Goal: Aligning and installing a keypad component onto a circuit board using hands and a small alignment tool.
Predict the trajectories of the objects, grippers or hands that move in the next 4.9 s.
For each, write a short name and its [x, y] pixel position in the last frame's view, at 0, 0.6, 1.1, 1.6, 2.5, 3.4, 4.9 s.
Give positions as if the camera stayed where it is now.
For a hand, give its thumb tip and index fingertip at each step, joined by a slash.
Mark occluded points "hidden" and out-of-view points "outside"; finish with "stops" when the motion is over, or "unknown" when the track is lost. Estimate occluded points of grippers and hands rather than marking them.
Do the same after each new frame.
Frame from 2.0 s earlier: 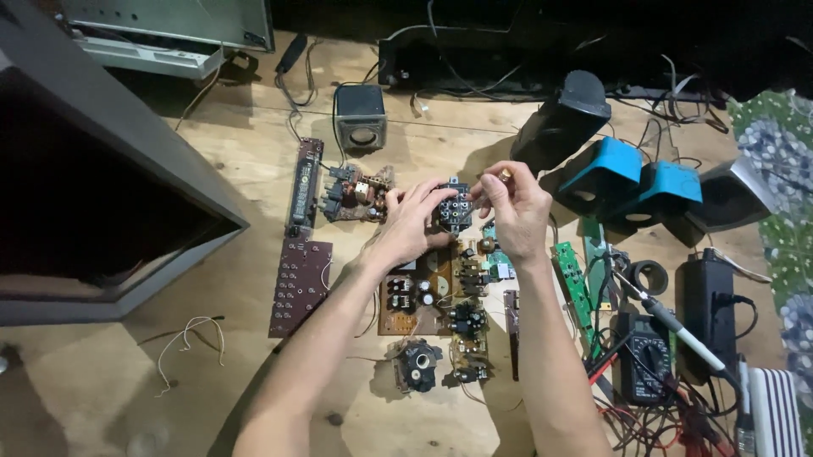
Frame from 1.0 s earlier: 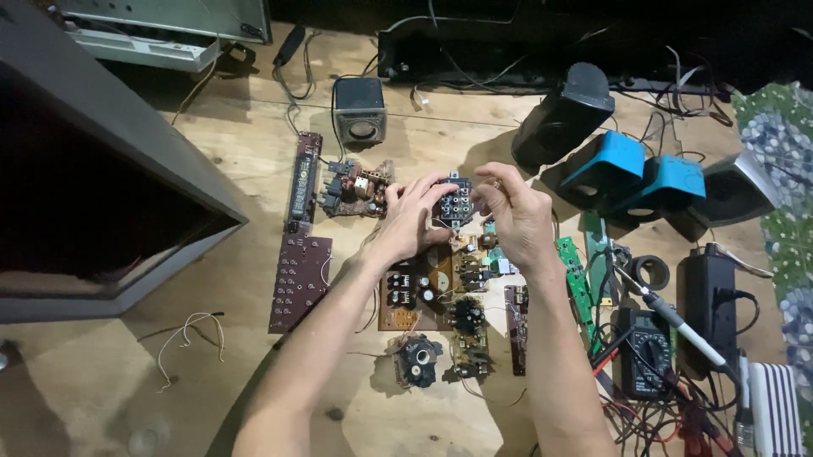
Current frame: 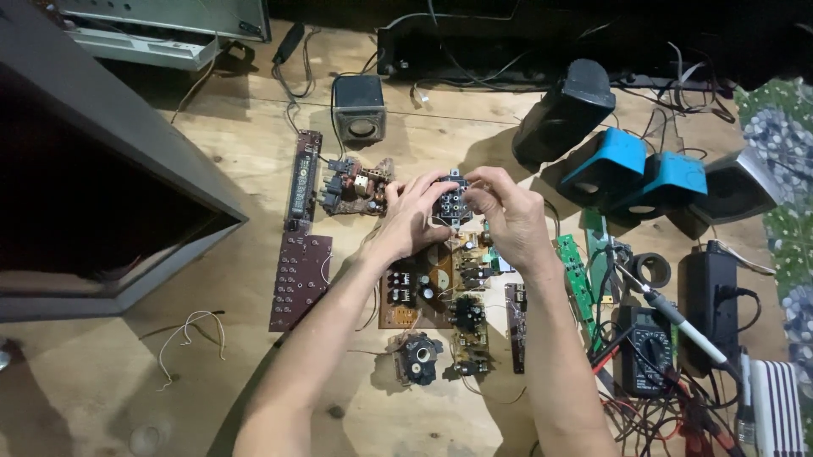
small metal screwdriver: [470, 189] [458, 195] [462, 193] [510, 170] [481, 149] [469, 141] [504, 159]
right hand: [466, 189]/[463, 176] [450, 200]/[448, 190] [454, 194]/[457, 186] [523, 154]/[521, 145] [494, 129]/[493, 122] [463, 121]/[463, 113] [498, 147]/[507, 125]

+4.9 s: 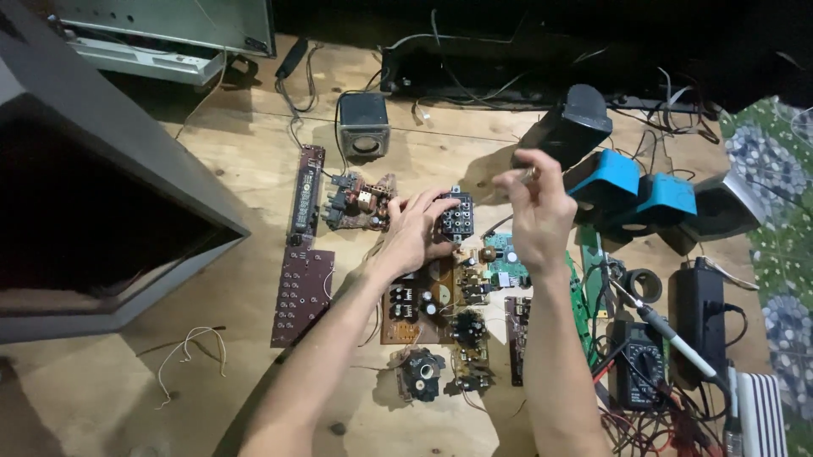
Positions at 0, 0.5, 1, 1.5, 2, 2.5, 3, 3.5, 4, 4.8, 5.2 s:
small metal screwdriver: [511, 183] [487, 202] [486, 201] [477, 208] [472, 214] [477, 210] [471, 212] [473, 208] [474, 208] [474, 212] [470, 214]
right hand: [505, 171]/[514, 150] [477, 204]/[479, 181] [477, 204]/[476, 181] [466, 217]/[460, 191] [464, 220]/[454, 196] [467, 216]/[459, 190] [458, 220]/[450, 193] [460, 213]/[456, 186] [460, 212]/[456, 185] [466, 221]/[456, 192] [461, 224]/[449, 195]

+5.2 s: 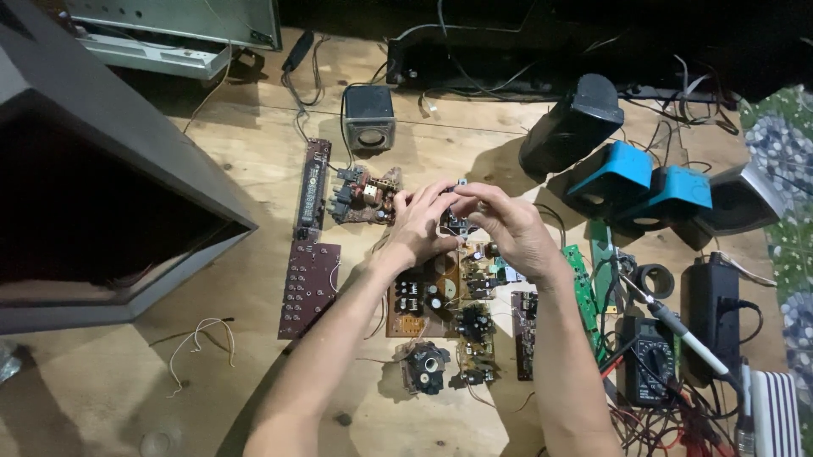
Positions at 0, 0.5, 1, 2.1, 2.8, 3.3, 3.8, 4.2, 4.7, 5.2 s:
right hand: [465, 217]/[453, 188] [468, 210]/[459, 184] [465, 215]/[455, 199] [508, 181]/[490, 207] [495, 191]/[484, 233] [515, 179]/[494, 181] [501, 189]/[483, 186] [500, 194]/[479, 194] [475, 202]/[459, 209] [482, 190]/[467, 170]

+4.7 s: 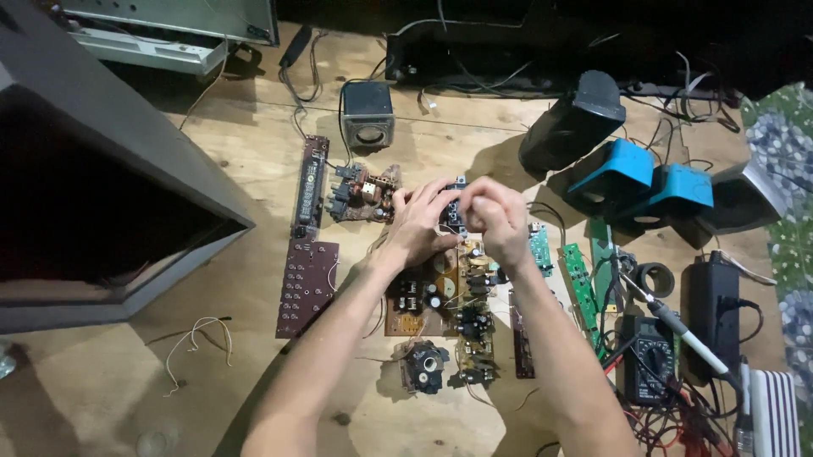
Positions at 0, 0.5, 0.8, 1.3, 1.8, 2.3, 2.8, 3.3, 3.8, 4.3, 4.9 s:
right hand: [474, 201]/[458, 208] [481, 188]/[466, 169] [478, 197]/[464, 185] [487, 179]/[477, 170] [461, 208]/[448, 218] [475, 197]/[461, 191] [459, 206]/[444, 208] [458, 200]/[443, 207] [490, 177]/[471, 177] [511, 172]/[487, 181] [506, 175]/[487, 175]

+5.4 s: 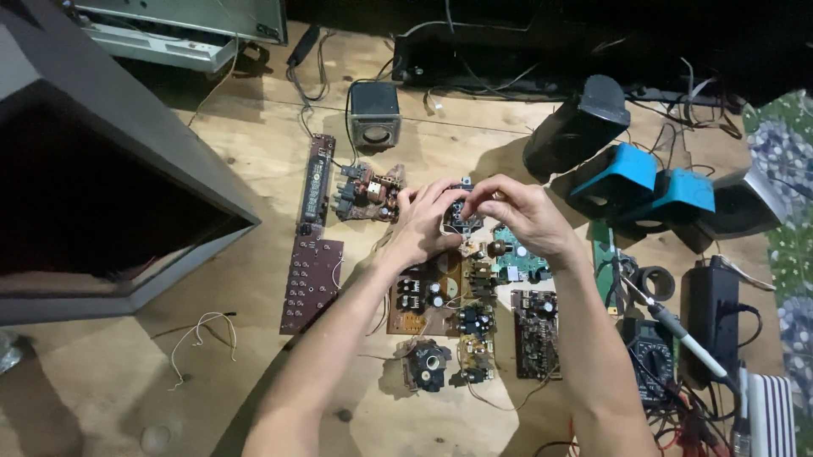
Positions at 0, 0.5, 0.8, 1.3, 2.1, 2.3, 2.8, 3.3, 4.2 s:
small metal screwdriver: [483, 203] [488, 195] [491, 214] [478, 227] [489, 214] [480, 217] [486, 210] [515, 203] [502, 166]
right hand: [470, 209]/[460, 199] [475, 203]/[476, 195] [477, 222]/[480, 213] [480, 231]/[469, 225] [477, 223]/[479, 208] [479, 228]/[469, 203] [472, 213]/[477, 206] [513, 195]/[510, 192] [509, 158]/[512, 141]

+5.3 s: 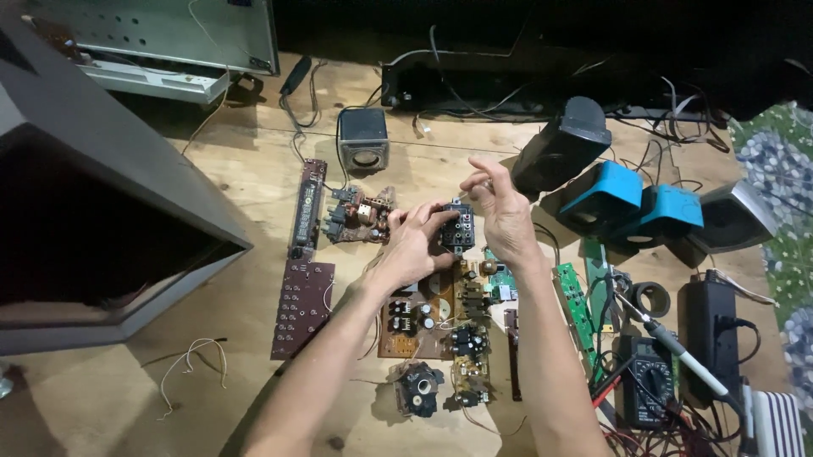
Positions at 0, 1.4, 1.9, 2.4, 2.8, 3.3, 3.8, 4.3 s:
small metal screwdriver: [474, 189] [479, 188] [474, 189] [481, 188] [532, 184] [503, 238] [498, 247] [493, 245]
right hand: [474, 186]/[470, 158] [469, 179]/[479, 171] [473, 181]/[470, 178] [484, 176]/[484, 174] [533, 166]/[531, 164] [519, 221]/[515, 219] [514, 229]/[511, 224] [505, 229]/[506, 223]

